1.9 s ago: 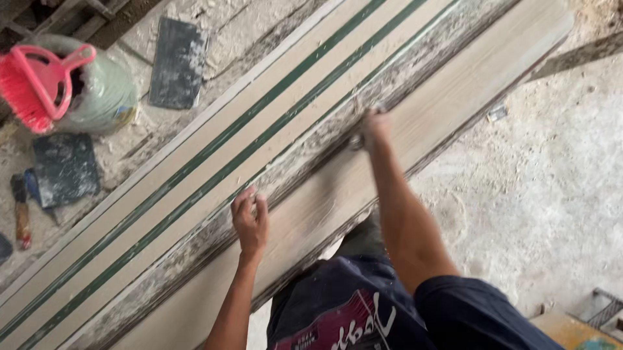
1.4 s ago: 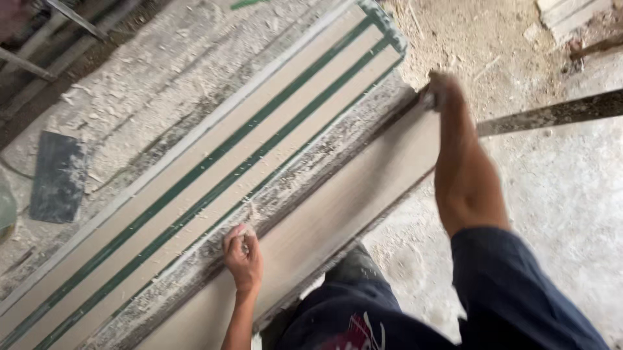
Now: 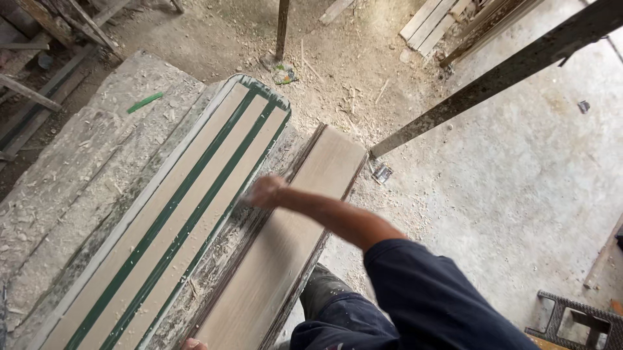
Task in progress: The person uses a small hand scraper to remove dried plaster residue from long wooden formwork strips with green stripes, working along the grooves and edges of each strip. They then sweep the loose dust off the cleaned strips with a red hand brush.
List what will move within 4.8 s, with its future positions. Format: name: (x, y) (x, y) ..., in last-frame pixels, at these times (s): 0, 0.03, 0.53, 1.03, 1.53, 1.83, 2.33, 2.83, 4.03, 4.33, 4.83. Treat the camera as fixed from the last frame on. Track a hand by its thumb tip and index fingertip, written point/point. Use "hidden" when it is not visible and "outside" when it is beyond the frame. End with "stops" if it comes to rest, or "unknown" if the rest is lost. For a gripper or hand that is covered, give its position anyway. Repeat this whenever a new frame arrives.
small scraper with pale yellowish handle: (249, 199) (241, 212) outside outside outside outside outside outside outside outside hidden
left hand: (186, 328)/(187, 328) (187, 329)/(187, 329) outside outside outside outside outside outside outside outside outside
right hand: (248, 202)/(240, 200) (243, 213)/(235, 210) (163, 341)/(150, 327) outside outside outside outside outside outside outside outside

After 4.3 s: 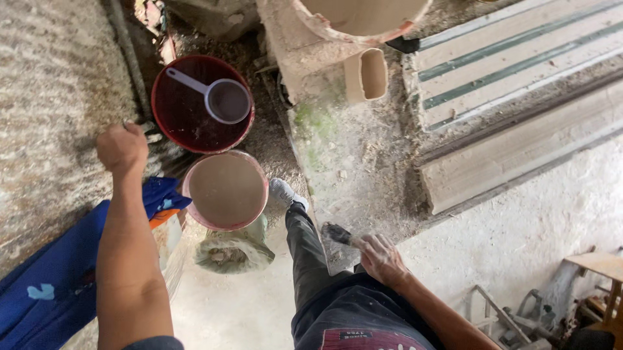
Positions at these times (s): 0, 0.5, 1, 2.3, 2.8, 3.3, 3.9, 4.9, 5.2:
small scraper with pale yellowish handle: (349, 239) (378, 253) (471, 199) stops
scraper with red-tipped handle: outside outside outside (475, 142) (420, 134) (414, 138) (425, 117) (397, 120) (398, 110)
left hand: (129, 117)/(123, 131) (174, 145)/(170, 153) (327, 151)/(323, 164) (386, 131)/(376, 140) (412, 106)/(403, 114) (416, 106)/(409, 115) (407, 143)/(403, 153) (428, 102)/(425, 112) (429, 113)/(426, 108)
right hand: (363, 252)/(354, 239) (370, 236)/(369, 222) (544, 32)/(537, 53) (456, 148)/(455, 125) (416, 150)/(406, 127) (408, 150)/(403, 122) (424, 130)/(415, 116) (389, 137)/(388, 119) (391, 122)/(384, 114)

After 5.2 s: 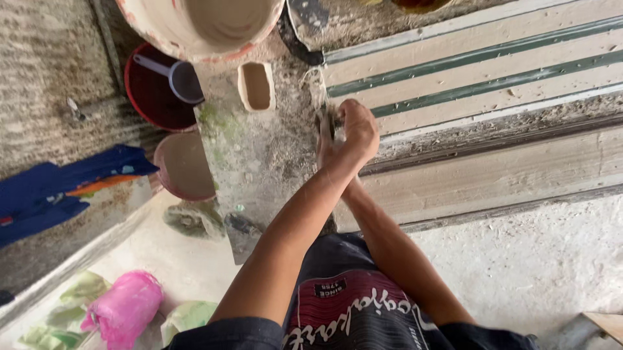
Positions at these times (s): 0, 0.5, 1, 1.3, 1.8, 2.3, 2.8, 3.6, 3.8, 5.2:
scraper with red-tipped handle: (326, 123) (341, 170) (350, 163) (330, 139) (327, 129) (340, 128) (337, 117) (335, 117) (332, 106) (333, 136)
left hand: (356, 131)/(346, 127) (316, 119)/(311, 104) (324, 121)/(319, 127) (347, 106)/(339, 109) (349, 103)/(336, 103) (320, 119)/(316, 130) (322, 117)/(319, 128) (312, 140)/(311, 125) (310, 80)/(298, 67) (316, 90)/(312, 80)
right hand: (319, 134)/(321, 124) (339, 186)/(342, 167) (346, 176)/(351, 156) (319, 141)/(323, 130) (320, 141)/(327, 123) (336, 133)/(339, 121) (333, 127)/(340, 112) (332, 119)/(333, 106) (325, 119)/(327, 105) (331, 151)/(332, 133)

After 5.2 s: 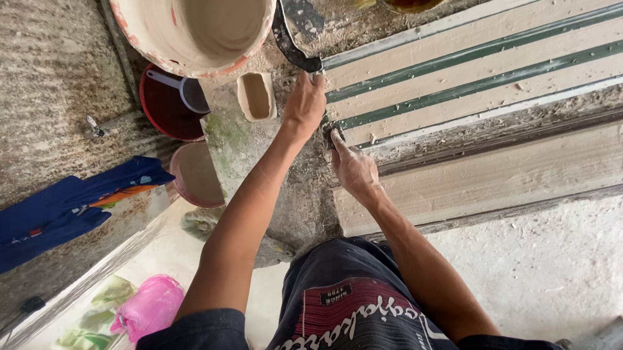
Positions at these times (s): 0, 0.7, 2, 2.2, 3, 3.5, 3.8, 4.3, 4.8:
scraper with red-tipped handle: (337, 138) (340, 121) (330, 95) (329, 91) (332, 89) (340, 116) (365, 135) (365, 119) (336, 91)
curved black strip: (289, 49) (289, 49) (289, 49) (289, 49) (289, 49) (300, 35) (299, 24) (320, 7) (320, 7)
left hand: (319, 93)/(315, 83) (306, 96)/(305, 93) (307, 84)/(313, 89) (311, 90)/(314, 89) (334, 113)/(332, 111) (309, 32)/(287, 45) (313, 26)/(297, 45) (318, 82)/(307, 76) (340, 110)/(342, 116)
right hand: (335, 153)/(336, 135) (340, 134)/(347, 111) (329, 109)/(330, 90) (329, 105)/(331, 91) (326, 91)/(328, 87) (340, 131)/(343, 112) (360, 148)/(365, 125) (366, 134)/(368, 110) (337, 100)/(336, 94)

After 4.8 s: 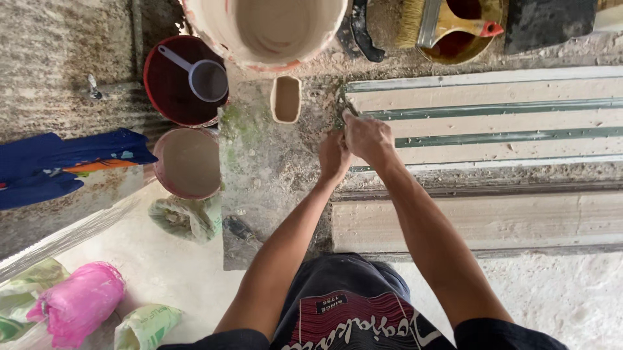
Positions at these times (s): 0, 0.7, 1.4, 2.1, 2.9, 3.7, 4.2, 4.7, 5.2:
scraper with red-tipped handle: (350, 117) (380, 195) (331, 184) (351, 157) (333, 191) (338, 120) (327, 116) (316, 112) (327, 170)
small plaster-coated rectangular cup: (285, 99) (285, 99) (285, 99) (285, 99) (285, 99) (269, 96) (268, 97) stops
left hand: (349, 134)/(349, 140) (344, 164)/(336, 164) (411, 187)/(404, 187) (382, 146)/(385, 151) (419, 180)/(419, 167) (289, 115)/(255, 78) (290, 116)/(256, 80) (286, 118)/(253, 82) (283, 116)/(250, 83)
right hand: (351, 125)/(350, 119) (380, 193)/(372, 172) (328, 183)/(331, 168) (345, 155)/(353, 152) (330, 172)/(327, 178) (320, 106)/(326, 94) (307, 107)/(312, 108) (300, 107)/(305, 108) (320, 162)/(330, 135)

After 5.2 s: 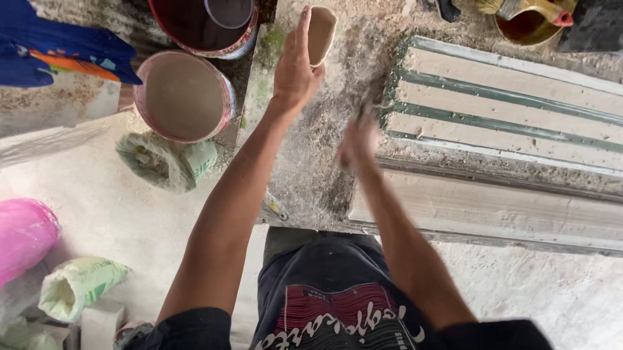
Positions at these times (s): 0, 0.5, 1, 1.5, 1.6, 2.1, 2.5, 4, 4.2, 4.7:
scraper with red-tipped handle: (357, 134) (338, 167) (412, 167) (478, 185) (440, 195) (431, 254) (491, 297) outside outside outside
small plaster-coated rectangular cup: (319, 36) (313, 68) (342, 31) (362, 44) (362, 44) (362, 44) (362, 44) hidden hidden hidden
left hand: (319, 64)/(302, 12) (317, 90)/(292, 46) (357, 95)/(332, 60) (386, 156)/(403, 146) (392, 149)/(415, 144) (312, 162)/(306, 158) (456, 221)/(453, 210) outside outside outside
right hand: (353, 124)/(368, 97) (336, 154)/(348, 136) (429, 162)/(407, 158) (504, 173)/(493, 167) (462, 180)/(460, 175) (437, 242)/(446, 230) (503, 288)/(504, 277) outside outside outside

